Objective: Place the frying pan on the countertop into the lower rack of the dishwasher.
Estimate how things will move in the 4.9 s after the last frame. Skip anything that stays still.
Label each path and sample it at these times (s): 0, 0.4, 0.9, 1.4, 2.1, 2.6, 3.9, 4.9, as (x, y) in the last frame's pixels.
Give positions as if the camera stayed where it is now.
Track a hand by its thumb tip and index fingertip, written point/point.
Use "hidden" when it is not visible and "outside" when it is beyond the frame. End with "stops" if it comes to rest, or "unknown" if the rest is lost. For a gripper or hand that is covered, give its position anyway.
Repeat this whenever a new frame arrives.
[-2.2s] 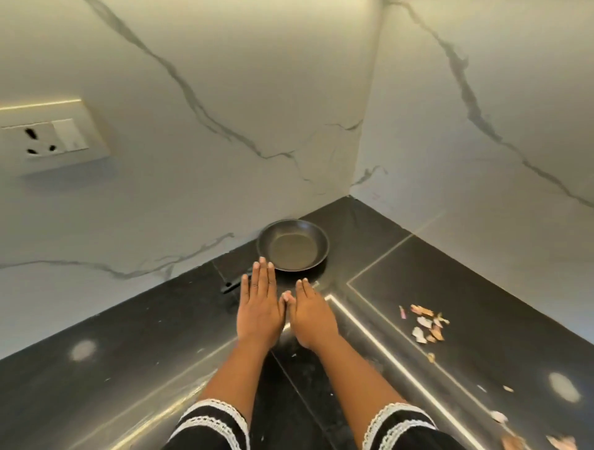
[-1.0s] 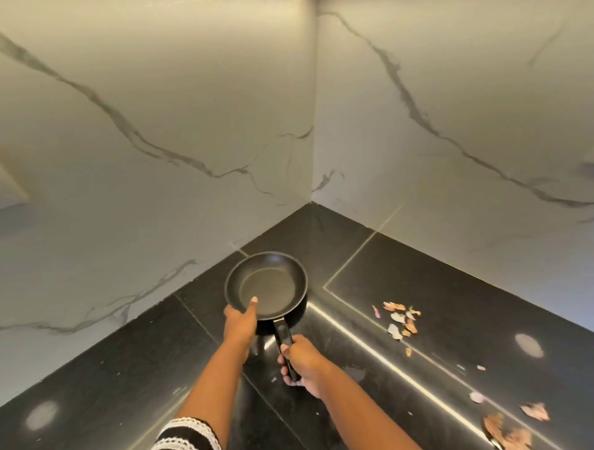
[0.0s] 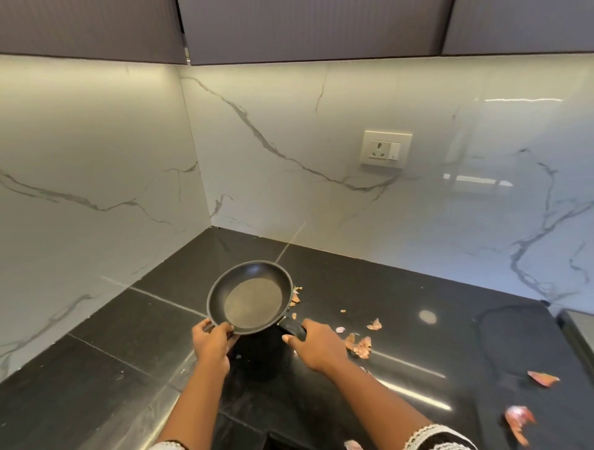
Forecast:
frying pan with teal underside: (251, 297) (378, 322) outside outside hidden outside outside outside
left hand: (232, 330)/(214, 319) (353, 358)/(331, 337) outside/(525, 439) outside outside outside outside outside
right hand: (283, 335)/(300, 339) (434, 374)/(448, 398) outside unknown

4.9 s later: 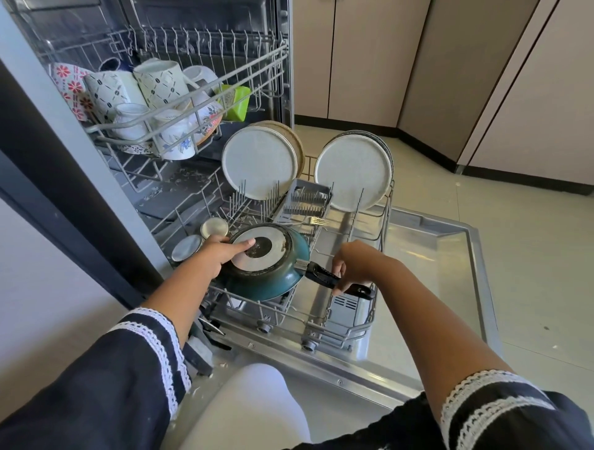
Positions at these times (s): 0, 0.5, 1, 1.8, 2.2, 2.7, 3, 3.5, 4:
lower dishwasher rack: (290, 252) (290, 252) (290, 252) (290, 252) (290, 252) (288, 250) (286, 249) (254, 237) (223, 222)
left hand: (254, 237)/(230, 239) (245, 236)/(224, 239) (252, 244)/(229, 241) (265, 235)/(244, 226) (375, 254)/(358, 230) (377, 260)/(379, 234) (394, 265)/(377, 242) (334, 262)/(329, 228) (272, 243)/(278, 225)
right hand: (332, 295)/(334, 276) (325, 290)/(327, 272) (335, 299)/(340, 269) (328, 243)/(336, 241) (372, 228)/(365, 220) (386, 238)/(382, 240) (374, 237)/(377, 236) (334, 232)/(335, 231) (280, 218)/(276, 219)

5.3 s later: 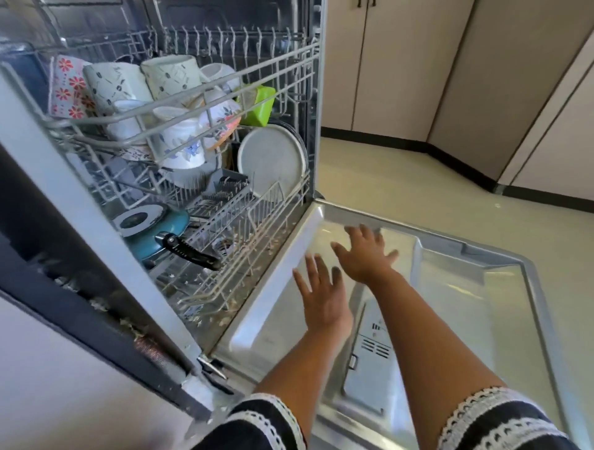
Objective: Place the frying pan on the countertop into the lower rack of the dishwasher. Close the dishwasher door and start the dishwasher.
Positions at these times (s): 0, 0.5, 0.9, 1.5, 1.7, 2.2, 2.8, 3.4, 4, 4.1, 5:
dishwasher door: (394, 329) (394, 329) (394, 329) (395, 327) (389, 327) (392, 326) (415, 306) (501, 197) outside outside outside
left hand: (345, 294)/(335, 256) (532, 399)/(496, 350) outside/(570, 404) outside/(546, 395) unknown
right hand: (334, 242)/(347, 225) (517, 340)/(548, 320) (579, 414)/outside (550, 401)/(575, 389) (542, 401)/(567, 401) (555, 397)/(578, 392) outside outside outside outside outside

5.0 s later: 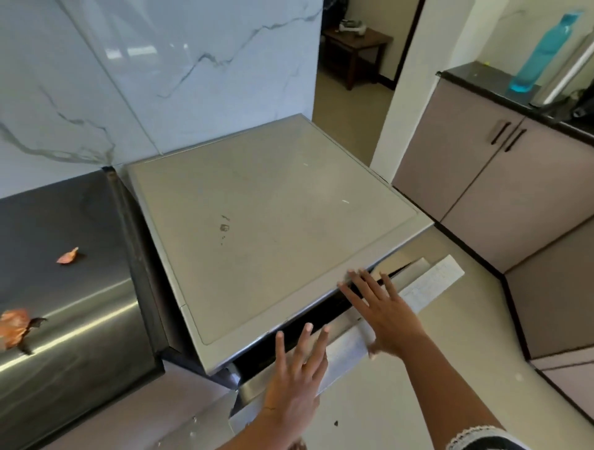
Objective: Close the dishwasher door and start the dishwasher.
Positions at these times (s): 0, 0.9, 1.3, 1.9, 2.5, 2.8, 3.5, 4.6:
dishwasher door: (348, 334) (347, 308) (342, 302) (341, 302) (326, 322) stops
left hand: (309, 418)/(307, 361) (314, 395)/(273, 313) (274, 368)/(270, 311) (275, 371)/(272, 323) (277, 279)/(254, 234) (200, 164)/(145, 97) (75, 48)/outside (78, 19)/outside
right hand: (366, 357)/(346, 279) (353, 327)/(327, 279) (350, 306)/(329, 277) (355, 302)/(333, 279) (292, 262)/(280, 220) (213, 170)/(206, 102) (86, 36)/outside (60, 10)/outside

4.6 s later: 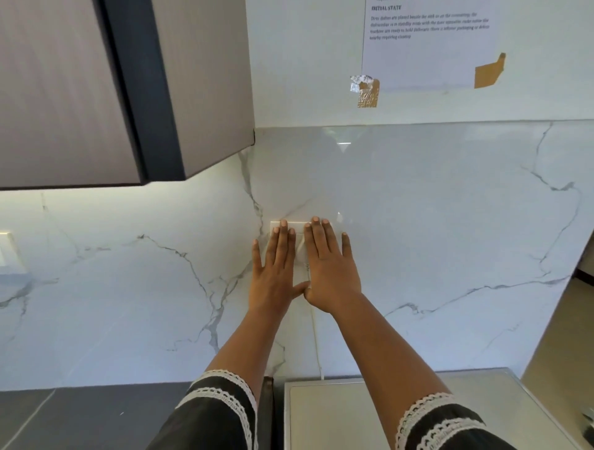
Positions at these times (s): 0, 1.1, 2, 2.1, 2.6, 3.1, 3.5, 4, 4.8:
left hand: (311, 283)/(284, 232) (312, 301)/(283, 253) (331, 364)/(284, 301) (340, 380)/(291, 313) outside/(314, 408) outside outside outside outside
right hand: (303, 281)/(312, 222) (302, 290)/(312, 222) (340, 359)/(363, 302) (344, 375)/(366, 314) outside/(397, 409) outside outside outside outside

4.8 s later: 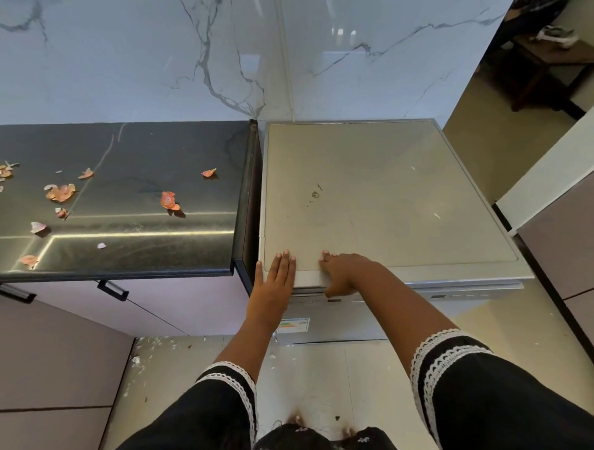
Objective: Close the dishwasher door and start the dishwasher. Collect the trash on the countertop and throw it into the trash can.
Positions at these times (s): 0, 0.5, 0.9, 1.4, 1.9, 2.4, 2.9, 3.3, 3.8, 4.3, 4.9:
small pale pink onion scrap: (101, 246) (101, 246) (101, 246) (101, 246) (101, 246) (101, 246) (101, 246) (101, 246) (101, 246) (99, 247) (74, 216)
left hand: (279, 313)/(284, 264) (294, 304)/(290, 256) (294, 277)/(293, 253) (301, 287)/(294, 256) (303, 225)/(278, 187) (279, 201)/(240, 170) (241, 223)/(198, 195) (195, 256)/(148, 243) (81, 248)/(54, 250) (52, 250)/(17, 244) (74, 217)/(67, 221)
right hand: (324, 292)/(319, 254) (347, 281)/(320, 254) (351, 282)/(324, 254) (341, 283)/(322, 255) (310, 234)/(321, 190) (301, 198)/(315, 151) (255, 196)/(268, 156) (186, 238)/(201, 202) (101, 236)/(107, 195) (90, 245)/(91, 235) (77, 210)/(67, 209)

